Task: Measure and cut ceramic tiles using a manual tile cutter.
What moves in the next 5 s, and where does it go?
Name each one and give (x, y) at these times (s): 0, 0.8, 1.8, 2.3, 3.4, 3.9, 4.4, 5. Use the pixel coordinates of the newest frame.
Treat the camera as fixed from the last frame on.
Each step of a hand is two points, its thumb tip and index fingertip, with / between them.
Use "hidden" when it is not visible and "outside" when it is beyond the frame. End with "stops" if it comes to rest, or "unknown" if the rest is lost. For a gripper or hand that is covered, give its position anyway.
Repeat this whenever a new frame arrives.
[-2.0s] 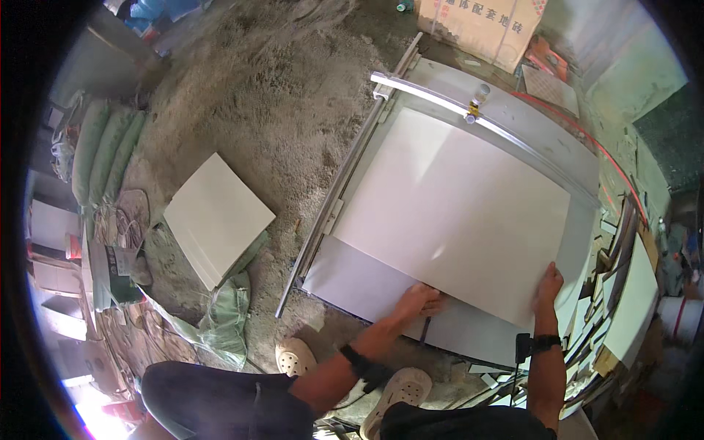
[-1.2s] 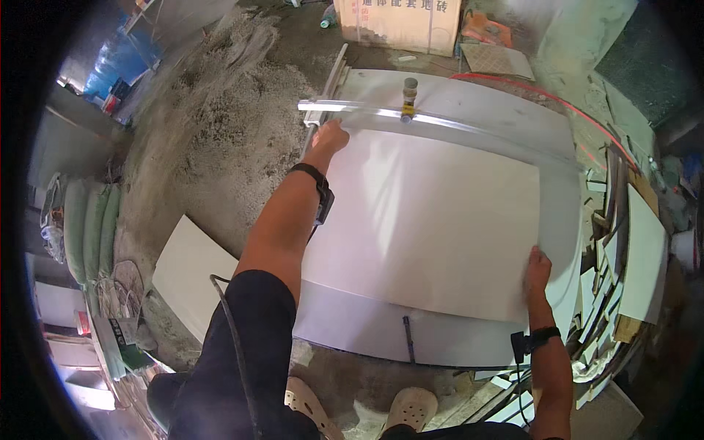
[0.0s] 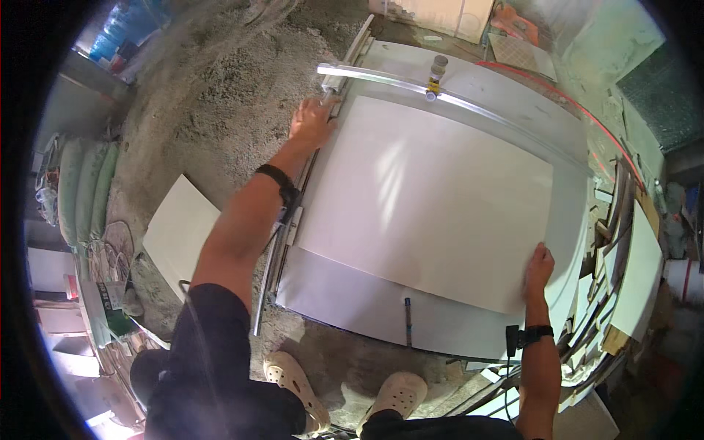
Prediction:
large cream ceramic tile: (431, 198) (433, 198) (431, 195) (429, 197) (426, 196) (424, 196) (418, 190) (399, 192)
tile cutter's sliding metal bar with scoring head: (437, 95) (437, 95) (437, 95) (437, 95) (437, 95) (437, 95) (437, 95) (434, 111)
left hand: (330, 120)/(331, 100) (331, 100)/(338, 92) (321, 116)/(324, 89) (349, 121)/(342, 97) (353, 121)/(345, 100) (349, 121)/(341, 92) (342, 116)/(318, 83) (343, 104)/(317, 80)
right hand: (541, 244)/(535, 250) (542, 243)/(537, 250) (541, 243)/(536, 250) (542, 243)/(536, 251) (536, 230)/(540, 244) (528, 232)/(542, 243) (440, 92)/(461, 89) (419, 102)/(433, 109)

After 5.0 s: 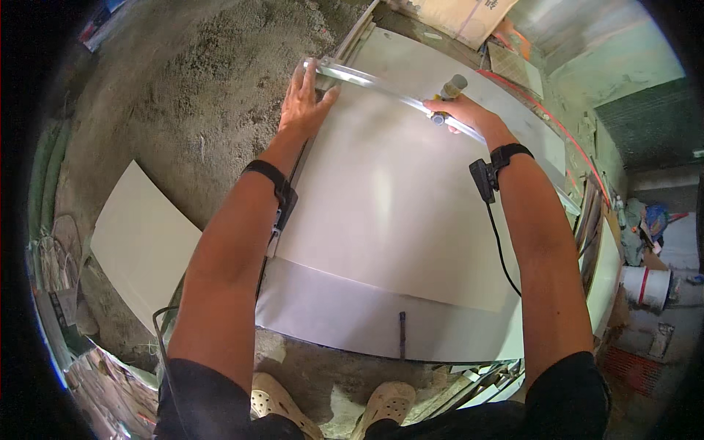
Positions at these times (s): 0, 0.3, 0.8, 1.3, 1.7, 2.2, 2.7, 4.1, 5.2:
large cream ceramic tile: (396, 203) (396, 203) (396, 203) (396, 203) (396, 203) (396, 203) (396, 203) (396, 203) (423, 204)
tile cutter's sliding metal bar with scoring head: (438, 114) (438, 115) (436, 117) (438, 113) (437, 116) (437, 116) (433, 120) (441, 97) (440, 102)
left hand: (338, 91)/(311, 59) (331, 79)/(309, 59) (326, 71)/(328, 65) (328, 69)/(327, 62) (333, 66)/(327, 63) (330, 69)/(330, 63) (336, 67)/(327, 68) (269, 248)/(252, 226) (320, 202)/(301, 175)
right hand: (426, 103)/(433, 112) (424, 108)/(432, 116) (424, 109)/(430, 118) (425, 107)/(432, 115) (425, 105)/(433, 113) (424, 105)/(435, 117) (421, 106)/(432, 124) (460, 107)/(460, 93) (412, 339)/(418, 336)

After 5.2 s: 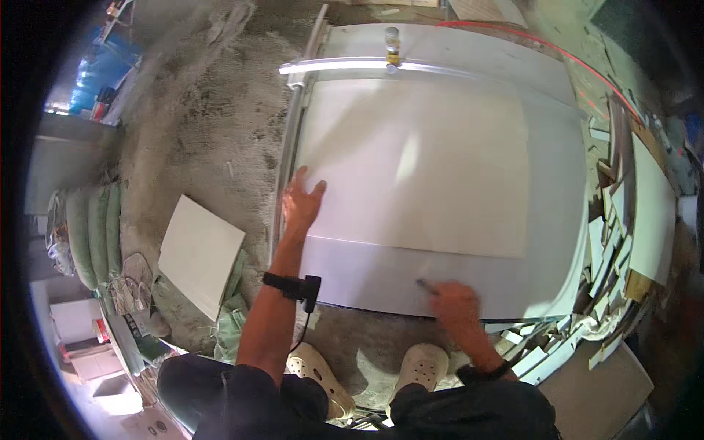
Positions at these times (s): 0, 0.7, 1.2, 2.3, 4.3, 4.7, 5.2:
large cream ceramic tile: (416, 163) (440, 168) (443, 174) (435, 180) (441, 177) (437, 175) (498, 193)
dark blue pen: (431, 289) (546, 251) (551, 248) (417, 280) stops
left hand: (323, 184)/(305, 168) (331, 216)/(314, 204) (321, 226)/(326, 228) (314, 224)/(326, 225) (345, 213)/(325, 187) (324, 181)/(318, 175) (307, 213)/(312, 211)
right hand: (437, 299)/(443, 295) (548, 244)/(554, 241) (555, 241)/(554, 244) (416, 273)/(425, 276) (545, 205)/(563, 198) (540, 204)/(560, 196) (461, 280)/(486, 259)

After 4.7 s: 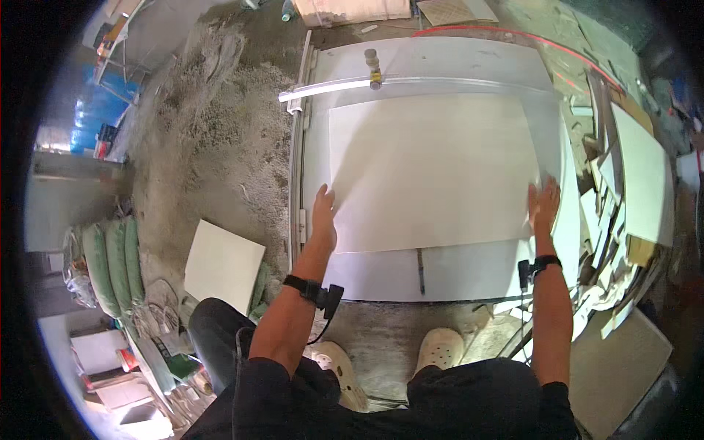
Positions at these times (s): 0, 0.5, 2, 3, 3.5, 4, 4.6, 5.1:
large cream ceramic tile: (431, 174) (487, 184) (464, 157) (503, 178) (549, 321) (628, 403) (617, 407) (612, 384)
left hand: (331, 192)/(325, 187) (318, 221)/(323, 219) (398, 145)/(398, 152) (459, 166)/(461, 160) (485, 223)/(494, 219) (489, 283)/(500, 250) unknown
right hand: (531, 187)/(550, 176) (462, 264)/(482, 242) outside (463, 409)/(470, 409) (552, 370)/(573, 367) unknown

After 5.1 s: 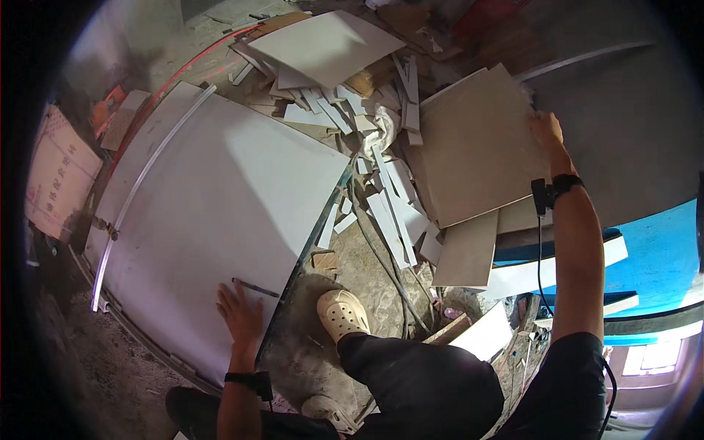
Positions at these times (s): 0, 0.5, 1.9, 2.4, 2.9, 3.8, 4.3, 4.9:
large cream ceramic tile: (484, 148) (467, 148) (458, 135) stops
large cream ceramic tile: (328, 46) (328, 46) (320, 43) (322, 52) (327, 95) (302, 113) (185, 198) (176, 270)
left hand: (259, 303)/(233, 281) (259, 305)/(234, 283) (274, 305)/(250, 284) (266, 309)/(244, 284) (220, 121)/(203, 114) (252, 189)/(252, 192) (213, 296)/(201, 258) (250, 299)/(244, 284)
right hand: (527, 116)/(533, 119) (507, 121)/(516, 122) (341, 83)/(339, 88) (338, 99)/(335, 99) (362, 170)/(357, 165) (406, 165)/(398, 172) (329, 92)/(332, 102) (316, 173)/(309, 180)

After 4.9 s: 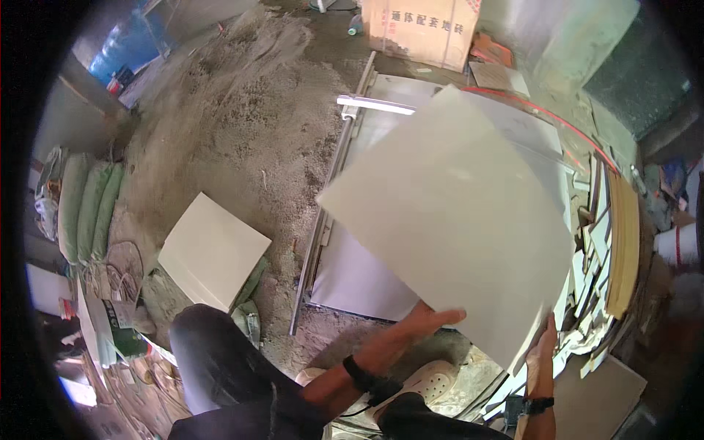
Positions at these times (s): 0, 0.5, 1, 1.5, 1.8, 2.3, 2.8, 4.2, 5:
large cream ceramic tile: (456, 220) (444, 233) (441, 214) (433, 204) (432, 203) (433, 202) (429, 205) (419, 198) (416, 201)
tile cutter's sliding metal bar with scoring head: (396, 108) (396, 108) (396, 108) (396, 108) (396, 108) (396, 108) (396, 108) (414, 108) (409, 113)
left hand: (465, 314)/(464, 296) (450, 302)/(448, 296) (445, 277)/(448, 271) (416, 272)/(418, 267) (417, 271)/(419, 265) (413, 269)/(415, 270) (376, 240)/(373, 237) (330, 208)/(320, 194) (329, 125)/(316, 110)
right hand: (553, 313)/(541, 306) (545, 271)/(533, 272) (544, 239)/(533, 243) (534, 227)/(527, 232) (533, 226)/(525, 231) (528, 220)/(530, 236) (520, 224)/(535, 235) (424, 119)/(439, 119) (424, 128)/(431, 132)

